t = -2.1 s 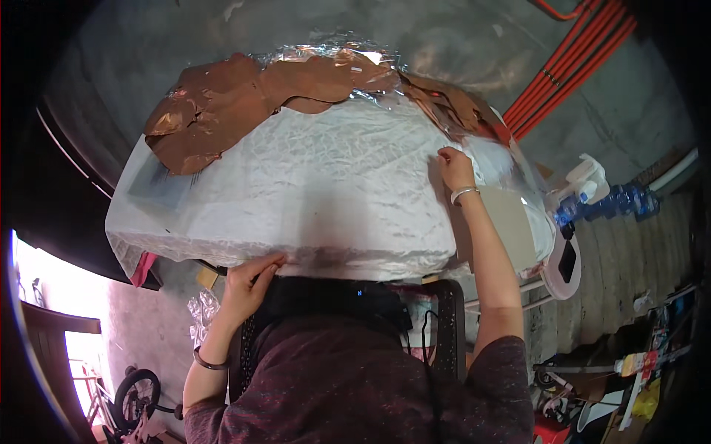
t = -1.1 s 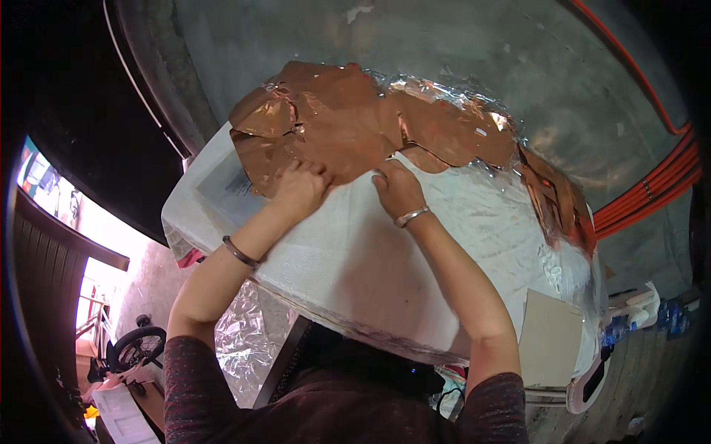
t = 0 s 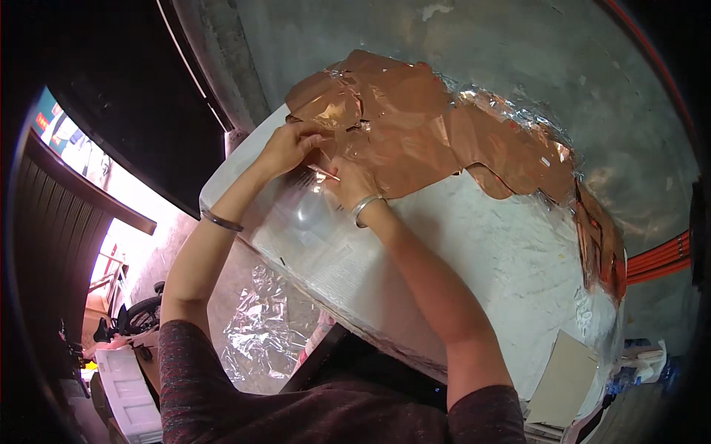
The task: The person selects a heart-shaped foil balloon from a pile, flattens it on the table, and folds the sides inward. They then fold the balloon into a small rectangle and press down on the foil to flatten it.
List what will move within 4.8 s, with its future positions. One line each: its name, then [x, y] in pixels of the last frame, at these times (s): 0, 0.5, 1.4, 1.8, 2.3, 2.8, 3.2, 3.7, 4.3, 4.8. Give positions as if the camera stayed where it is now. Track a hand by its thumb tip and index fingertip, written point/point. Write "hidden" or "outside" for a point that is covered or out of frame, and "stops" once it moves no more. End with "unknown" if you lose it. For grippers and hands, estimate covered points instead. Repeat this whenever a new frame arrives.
copper foil letter A balloon: [339, 150] [340, 158] [350, 292] [452, 305] [501, 318] [477, 282] [474, 279] [465, 280] stops
wide copper foil balloon: hidden hidden hidden hidden hidden hidden [418, 150] [423, 161] [397, 138] [393, 151]
left hand: [320, 138]/[322, 129] [328, 173]/[327, 163] [371, 153]/[378, 134] [346, 122]/[347, 110] [467, 341]/[483, 321] [444, 298]/[465, 266] [448, 173]/[446, 161] [417, 134]/[412, 127] [381, 110]/[375, 111] [384, 150]/[372, 149]
right hand: [327, 179]/[333, 173] [352, 162]/[347, 166] [407, 350]/[393, 344] [505, 365]/[501, 361] [533, 369]/[529, 366] [493, 326]/[513, 303] [506, 263]/[513, 256] [465, 160]/[472, 152] [420, 157]/[423, 144] [397, 163]/[408, 147]

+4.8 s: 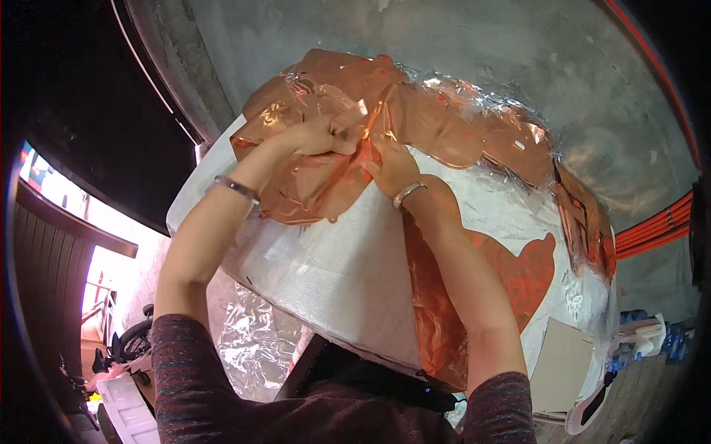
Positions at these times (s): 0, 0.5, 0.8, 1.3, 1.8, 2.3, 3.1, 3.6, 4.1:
wide copper foil balloon: [358, 150] [364, 144] [342, 143] [348, 141] [353, 137] [351, 136] [348, 142] [387, 122] [567, 87]
left hand: [348, 150]/[336, 150] [340, 131]/[349, 119] [322, 139]/[320, 126] [331, 118]/[331, 107] [331, 111]/[334, 102] [323, 122]/[325, 120] [340, 102]/[331, 119] [319, 118]/[319, 89] [368, 159]/[364, 128]
right hand: [363, 162]/[374, 144] [371, 154]/[364, 147] [365, 163]/[362, 151] [368, 164]/[364, 149] [366, 164]/[362, 150] [365, 166]/[362, 150] [353, 174]/[358, 144] [385, 139]/[392, 122] [619, 78]/[606, 85]

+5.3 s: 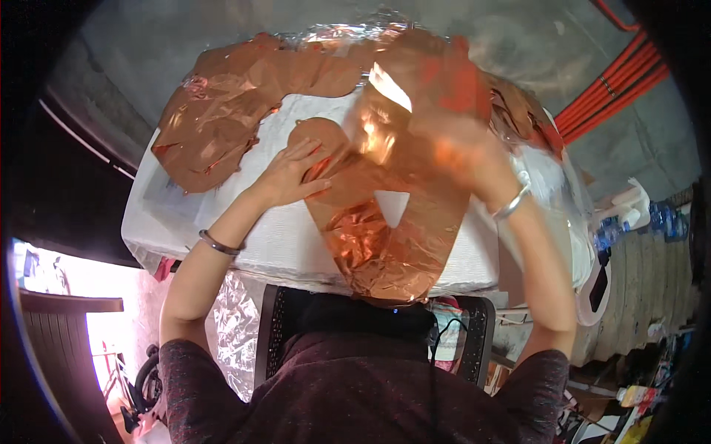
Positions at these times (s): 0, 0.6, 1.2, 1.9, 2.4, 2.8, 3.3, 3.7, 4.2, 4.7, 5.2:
wide copper foil balloon: [422, 111] [400, 200] [408, 193] [402, 192] stops
right hand: [437, 160]/[423, 128] [414, 236]/[398, 217] [431, 223]/[410, 207] [424, 220]/[402, 203] [422, 221]/[400, 203] [421, 222]/[400, 205] [438, 235]/[419, 213] [390, 249]/[392, 203] [386, 251]/[391, 203] [463, 183]/[467, 161] [518, 180]/[517, 175]

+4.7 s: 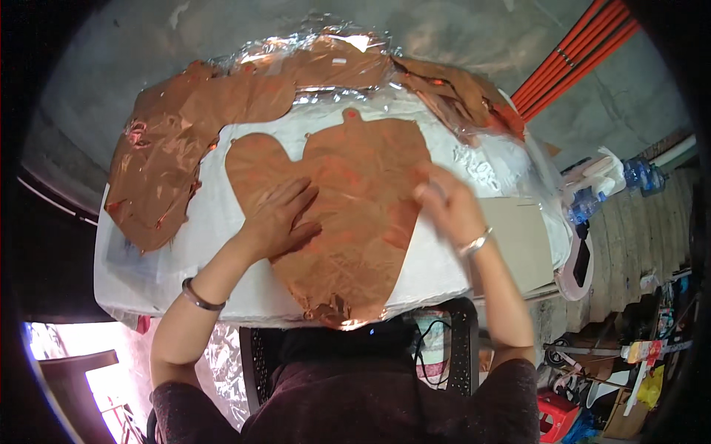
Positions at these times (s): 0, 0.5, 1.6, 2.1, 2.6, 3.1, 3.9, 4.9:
beige cardboard sheets: [518, 244] [518, 244] [501, 246] [507, 250] [514, 254] [513, 253] [512, 253] [520, 252]
right hand: [424, 191]/[425, 166] [485, 172]/[483, 167] [512, 265]/[537, 246] [532, 254]/[536, 258] [549, 260]/[549, 258] [514, 250]/[519, 244] [501, 220]/[503, 218] [468, 222]/[477, 204]

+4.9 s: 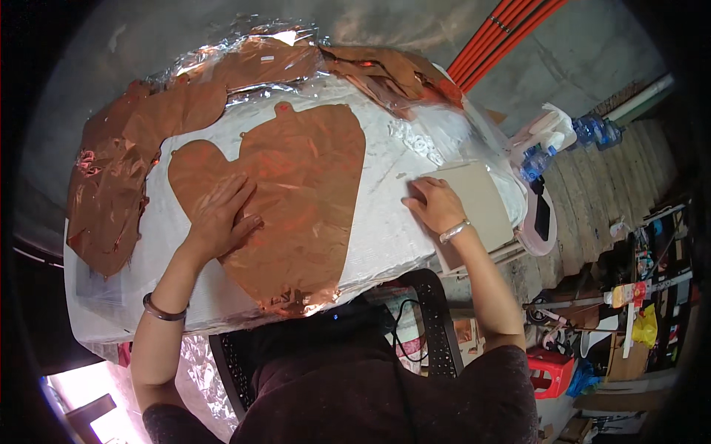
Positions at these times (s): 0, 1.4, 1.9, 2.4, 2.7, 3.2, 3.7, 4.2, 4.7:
copper foil balloon with long tab: hidden [402, 65] [307, 146] [326, 187] [316, 205] [311, 197] [302, 199] [300, 205] [300, 205]
left hand: [254, 220]/[250, 182] [257, 238]/[249, 196] [263, 225]/[256, 188] [265, 221]/[256, 182] stops
right hand: [408, 193]/[415, 174] [412, 54]/[414, 55] [359, 159]/[351, 153] [359, 213]/[352, 191] [369, 228]/[350, 210] [361, 232]/[342, 215] [321, 237]/[322, 203] [308, 267]/[302, 228] [304, 264]/[300, 223]

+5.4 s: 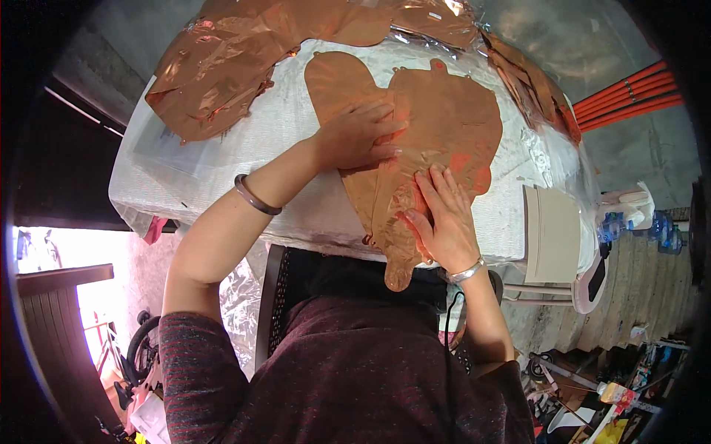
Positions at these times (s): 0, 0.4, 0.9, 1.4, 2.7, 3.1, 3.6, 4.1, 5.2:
copper foil balloon with long tab: [435, 158] [435, 158] [435, 158] [435, 158] [432, 162] [432, 161] [426, 160] [421, 161] [419, 161]
right hand: [411, 213]/[423, 175] [411, 214]/[420, 175] [409, 213]/[421, 175] [411, 213]/[422, 175] [484, 182]/[463, 174] [511, 161]/[485, 158] [524, 93]/[488, 75] [460, 97]/[450, 98] [456, 180]/[461, 157]

